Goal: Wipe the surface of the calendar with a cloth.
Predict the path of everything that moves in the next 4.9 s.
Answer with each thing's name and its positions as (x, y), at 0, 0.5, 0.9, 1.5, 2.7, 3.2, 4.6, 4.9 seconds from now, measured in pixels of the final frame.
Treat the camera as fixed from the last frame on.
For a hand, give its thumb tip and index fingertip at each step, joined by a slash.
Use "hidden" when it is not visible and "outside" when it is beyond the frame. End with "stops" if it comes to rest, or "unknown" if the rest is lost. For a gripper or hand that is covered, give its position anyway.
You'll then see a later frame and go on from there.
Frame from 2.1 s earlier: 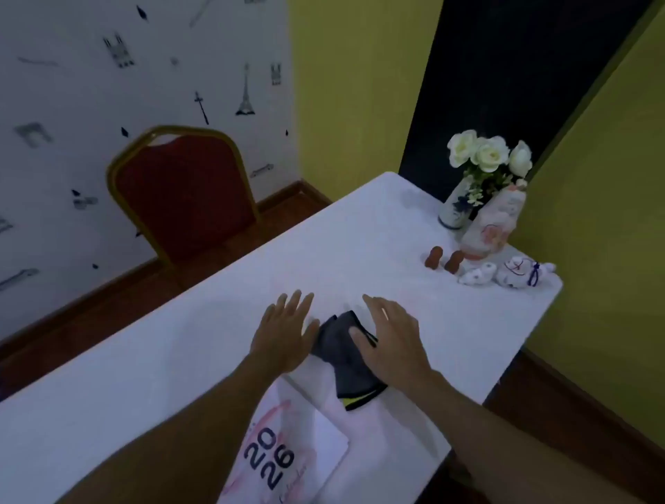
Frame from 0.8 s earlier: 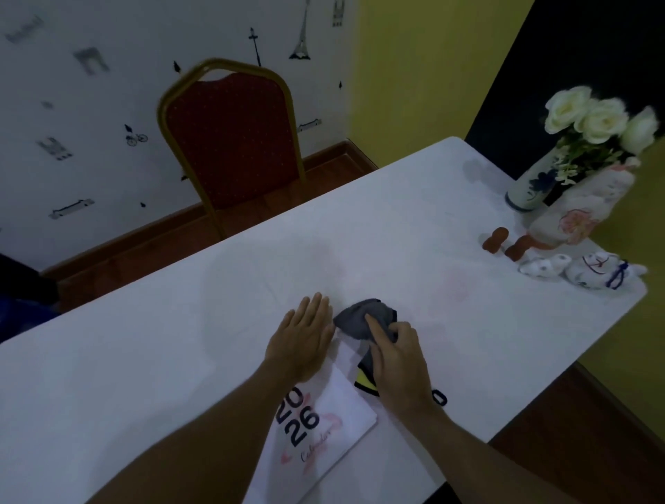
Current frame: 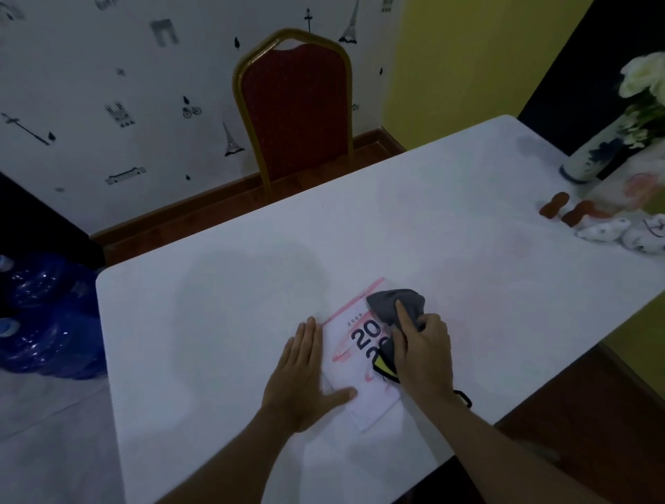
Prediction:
gray and yellow cloth: (398, 330) (372, 333) (367, 339) (401, 330) (377, 324) (392, 335) (391, 313) (397, 299)
white and pink 2026 calendar: (374, 350) (377, 350) (377, 352) (383, 345) (402, 323) stops
left hand: (356, 387)/(314, 322) (352, 396)/(306, 324) (349, 396)/(307, 323) (353, 388)/(313, 319) (368, 359)/(336, 288) stops
right hand: (396, 331)/(404, 304) (371, 333)/(370, 315) (366, 337)/(364, 322) (404, 326)/(403, 310) (372, 322)/(371, 308) (391, 337)/(383, 322) (394, 314)/(388, 296) (400, 303)/(392, 286)

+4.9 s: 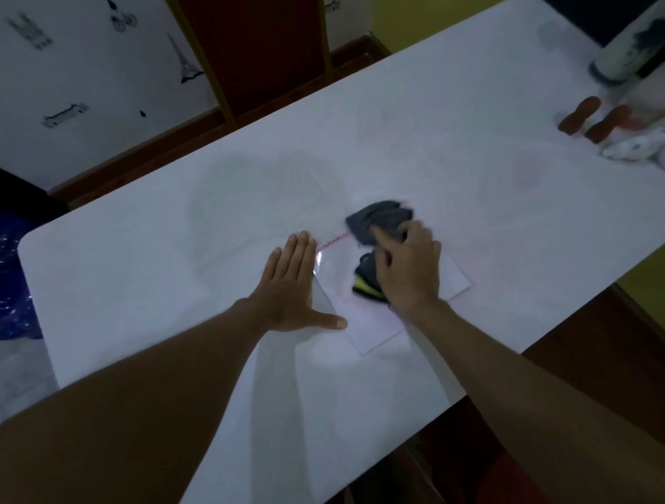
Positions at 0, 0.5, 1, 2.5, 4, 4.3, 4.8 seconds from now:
gray and yellow cloth: (378, 247) (369, 265) (359, 284) (398, 271) (372, 286) (391, 274) (392, 250)
white and pink 2026 calendar: (387, 273) (388, 272) (389, 273) (386, 262) (392, 262) (391, 255) (385, 242)
left hand: (346, 321)/(309, 237) (343, 304)/(313, 237) (309, 246)/(312, 215) (309, 246)/(315, 216) (321, 257)/(333, 229) stops
right hand: (384, 250)/(374, 231) (375, 264)/(362, 246) (362, 285)/(353, 263) (405, 268)/(403, 247) (374, 285)/(370, 261) (393, 261)/(396, 244) (392, 232)/(391, 214)

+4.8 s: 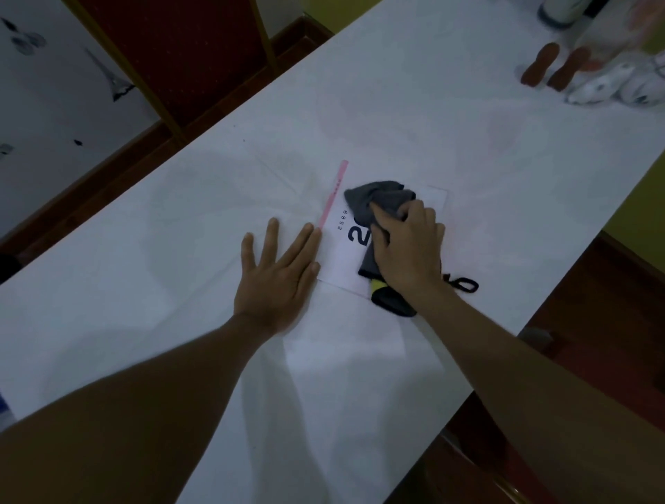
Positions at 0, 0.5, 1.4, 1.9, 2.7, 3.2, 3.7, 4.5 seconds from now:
gray and yellow cloth: (382, 243) (411, 232) (403, 211) (375, 274) (398, 307) (379, 213) (386, 230) (372, 257)
left hand: (311, 264)/(313, 231) (308, 267)/(315, 234) (305, 266)/(315, 235) (305, 261)/(294, 228) (302, 262)/(294, 230) (303, 261)/(295, 229) stops
right hand: (379, 225)/(374, 205) (410, 220)/(404, 202) (408, 193)/(393, 179) (367, 274)/(349, 256) (400, 288)/(412, 300) (380, 206)/(367, 193) (391, 226)/(375, 213) (374, 251)/(352, 233)

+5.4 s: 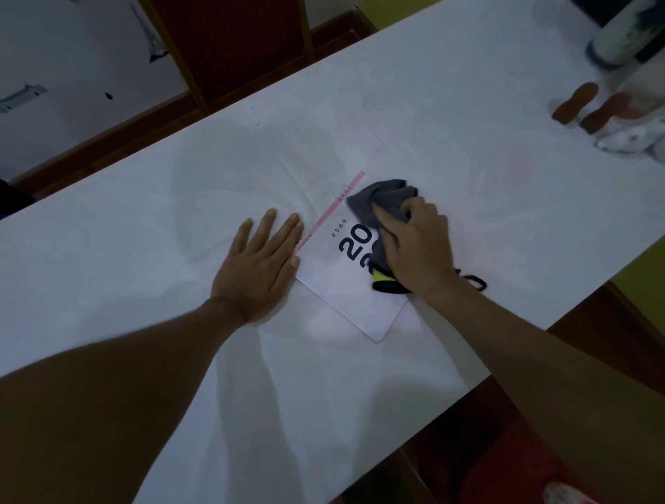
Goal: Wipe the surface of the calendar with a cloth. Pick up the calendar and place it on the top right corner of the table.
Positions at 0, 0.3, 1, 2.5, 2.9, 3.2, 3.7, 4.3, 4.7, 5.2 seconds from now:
gray and yellow cloth: (387, 234) (365, 248) (367, 257) (487, 227) (496, 226) stops
white and pink 2026 calendar: (369, 250) (370, 250) (367, 253) (369, 257) (362, 259) (361, 255) (357, 198) (361, 220) (363, 238) (363, 205)
left hand: (291, 255)/(294, 223) (291, 256)/(293, 223) (293, 257)/(294, 224) (328, 240)/(325, 212) (322, 261)/(280, 259) (316, 251)/(275, 245) (298, 201)/(268, 183) (330, 238)/(313, 230) (314, 279)/(310, 261) (296, 234)/(302, 213)
right hand: (388, 229)/(377, 203) (369, 244)/(355, 220) (376, 258)/(362, 240) (474, 216)/(481, 196) (398, 232)/(409, 213) (402, 235)/(411, 217) (408, 187)/(432, 175) (408, 201)/(407, 200) (414, 250)/(406, 221) (418, 217)/(417, 194)

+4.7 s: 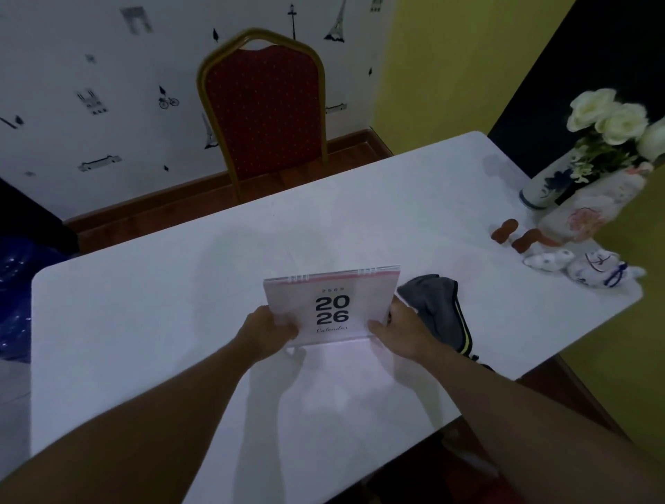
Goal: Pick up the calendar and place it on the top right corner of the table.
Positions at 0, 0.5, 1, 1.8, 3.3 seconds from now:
white and pink 2026 calendar: (332, 308) (334, 283) (395, 208) (488, 177) (500, 174)
left hand: (291, 333)/(291, 320) (283, 298)/(290, 283) (350, 206)/(357, 193) (455, 178)/(454, 171) (462, 187)/(443, 167)
right hand: (368, 322)/(366, 299) (373, 297)/(374, 281) (437, 221)/(442, 200) (525, 186)/(533, 175) (531, 181)/(543, 183)

